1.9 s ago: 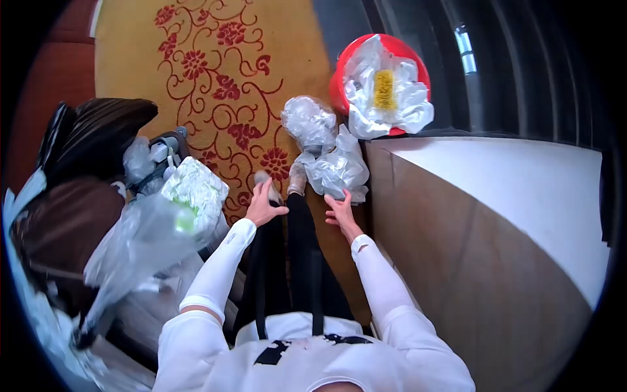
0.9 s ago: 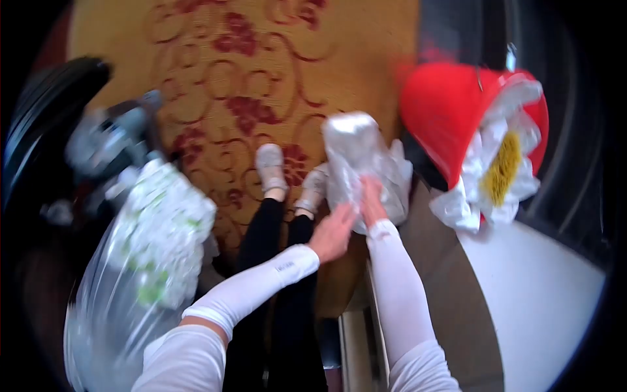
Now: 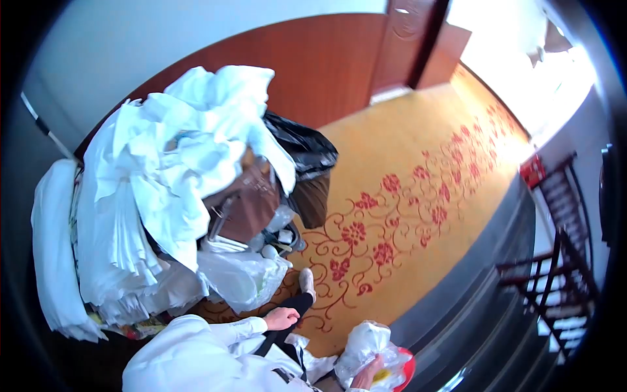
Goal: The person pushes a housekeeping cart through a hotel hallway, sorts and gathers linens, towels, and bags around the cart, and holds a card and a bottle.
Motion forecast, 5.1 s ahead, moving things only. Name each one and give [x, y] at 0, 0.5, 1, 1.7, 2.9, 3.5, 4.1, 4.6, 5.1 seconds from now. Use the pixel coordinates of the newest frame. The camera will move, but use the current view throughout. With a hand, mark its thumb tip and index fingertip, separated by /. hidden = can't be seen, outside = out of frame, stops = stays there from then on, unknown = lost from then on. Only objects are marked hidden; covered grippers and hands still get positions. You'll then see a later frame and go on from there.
clear plastic trash bag: [367, 353] [417, 177] [372, 101] [313, 166] [307, 130] hidden hidden hidden hidden
large bundle of white linens: [186, 137] [186, 137] [186, 137] [186, 137] [186, 137] [178, 137] [196, 129] [451, 346] [441, 309]
left hand: [297, 319]/[299, 317] [347, 212]/[344, 195] [336, 164]/[309, 157] [388, 171]/[382, 166] [186, 128]/[130, 144] [198, 122]/[191, 126] [310, 96]/[305, 107] [517, 307]/[512, 334] [479, 315]/[483, 324]
right hand: [379, 350]/[375, 344] [437, 180]/[429, 175] [386, 87]/[380, 91] [332, 161]/[326, 160] [241, 82]/[193, 75] [202, 90]/[194, 93] [236, 76]/[207, 85] [483, 311]/[467, 337] [461, 306]/[454, 317]

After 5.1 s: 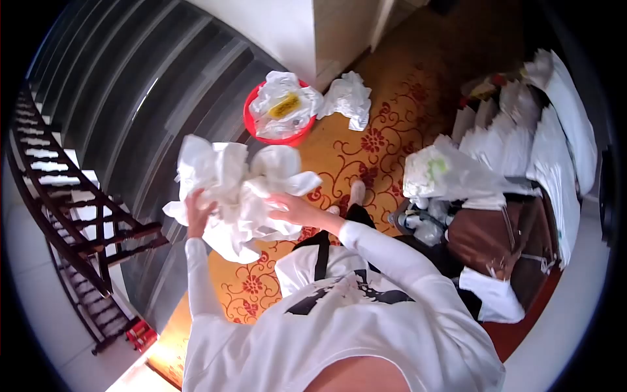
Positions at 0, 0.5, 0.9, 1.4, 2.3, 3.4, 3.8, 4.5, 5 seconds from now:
large bundle of white linens: [240, 196] [265, 188] stops
yellow-bristled hand brush: [283, 107] [283, 107] [275, 118] [281, 106] [474, 161] [462, 131] [461, 130] [268, 231] [259, 216]
bunch of white towels: [509, 255] [509, 255] [509, 255] [509, 255] [509, 255] [533, 288] [568, 309] [514, 23] [292, 108]
left hand: [213, 202]/[201, 191] [274, 130]/[270, 129] [261, 125]/[260, 118] [277, 136]/[272, 131] [462, 223]/[454, 227] [458, 202]/[454, 205] [466, 208]/[462, 209] [296, 268]/[296, 269] [287, 256]/[288, 259]
right hand: [269, 216]/[266, 199] [350, 195]/[347, 199] [352, 197]/[348, 199] [349, 211]/[346, 211] [525, 292]/[525, 294] [541, 303]/[547, 298] unknown

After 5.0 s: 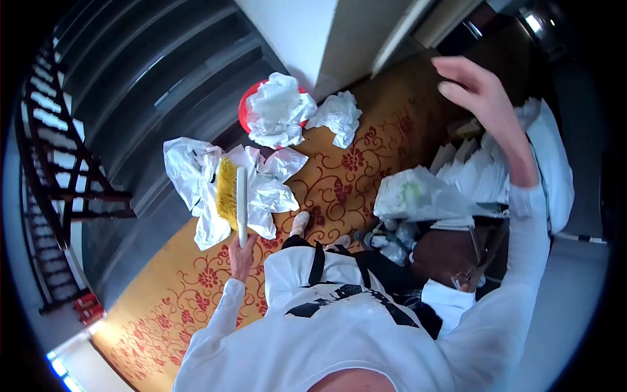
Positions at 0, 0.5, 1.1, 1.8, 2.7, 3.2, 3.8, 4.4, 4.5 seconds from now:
yellow-bristled hand brush: [233, 194] [368, 132] [498, 257] [463, 290] stops
clear bottle with orange cap: [467, 279] [467, 279] [467, 279] [468, 278] [478, 273] [488, 247] stops
pale blue towel: [448, 302] [448, 302] [448, 302] [448, 302] [449, 313] [455, 317] [443, 353] [359, 391] [356, 391]
left hand: [253, 235]/[253, 240] [368, 195]/[362, 193] [498, 269]/[502, 260] [474, 291]/[474, 280] [484, 277]/[485, 276] [470, 316]/[478, 303] [423, 318]/[436, 303] [376, 358]/[390, 360] [379, 362]/[393, 364]
right hand: [446, 90]/[439, 65] [523, 315]/[520, 311] [489, 323]/[485, 323] [489, 324]/[485, 322] [478, 323]/[484, 318] [478, 340]/[471, 340] [486, 387]/[485, 380] outside outside

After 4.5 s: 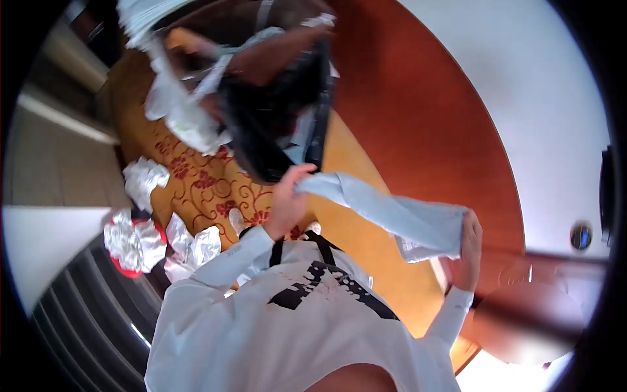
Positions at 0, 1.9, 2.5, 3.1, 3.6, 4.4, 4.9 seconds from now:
pale blue towel: [387, 211] [375, 26] outside outside outside [273, 1] outside
left hand: [303, 193]/[312, 172] [375, 9]/[374, 3] outside outside [292, 2]/outside outside outside
right hand: [471, 212]/[460, 215] [370, 6]/[370, 4] outside outside outside outside outside

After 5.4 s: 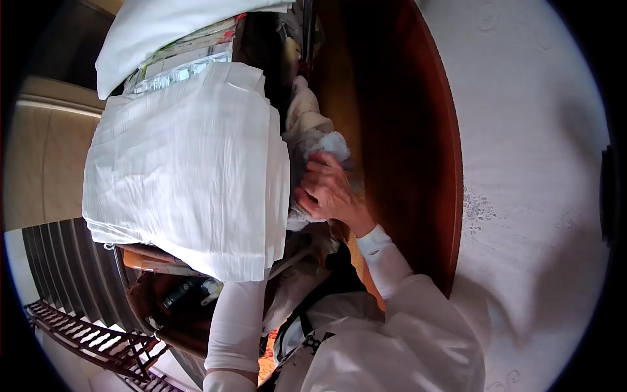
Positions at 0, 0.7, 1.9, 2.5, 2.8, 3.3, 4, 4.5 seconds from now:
pale blue towel: [323, 162] [304, 157] hidden hidden hidden hidden hidden hidden
left hand: [268, 182]/[259, 166] [281, 198]/[277, 188] [244, 379]/[239, 373] outside outside [182, 374]/[172, 368] [138, 319]/[135, 313] [161, 319]/[161, 316]
right hand: [301, 191]/[308, 190] [299, 158]/[300, 162] [188, 294]/[183, 286] [229, 355]/[229, 351] [258, 322]/[260, 318] [257, 318]/[260, 314] [199, 299]/[202, 296] [154, 271]/[157, 267]

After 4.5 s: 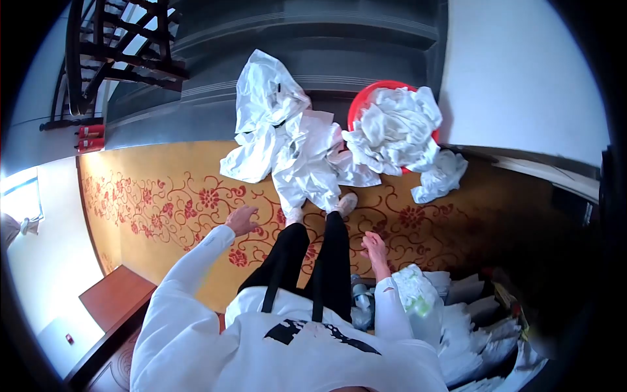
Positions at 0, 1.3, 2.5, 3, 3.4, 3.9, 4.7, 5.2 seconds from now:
large bundle of white linens: [289, 142] [280, 161] [410, 126] [407, 124] [414, 130] stops
small crumpled white cloth: [441, 174] [441, 174] [441, 174] [441, 174] [441, 174] [443, 177] [458, 183] [354, 93]
left hand: [256, 224]/[255, 208] [271, 183]/[274, 174] [388, 148]/[389, 135] [382, 152]/[379, 130] [447, 193]/[455, 177] [445, 175]/[453, 168] [475, 208]/[485, 191] [369, 106]/[375, 87]
right hand: [363, 238]/[364, 234] [279, 175]/[283, 179] [407, 199]/[409, 198] [417, 204]/[416, 206] [430, 208]/[425, 211] [443, 192]/[434, 190] [449, 223]/[440, 207] [406, 212]/[403, 211]

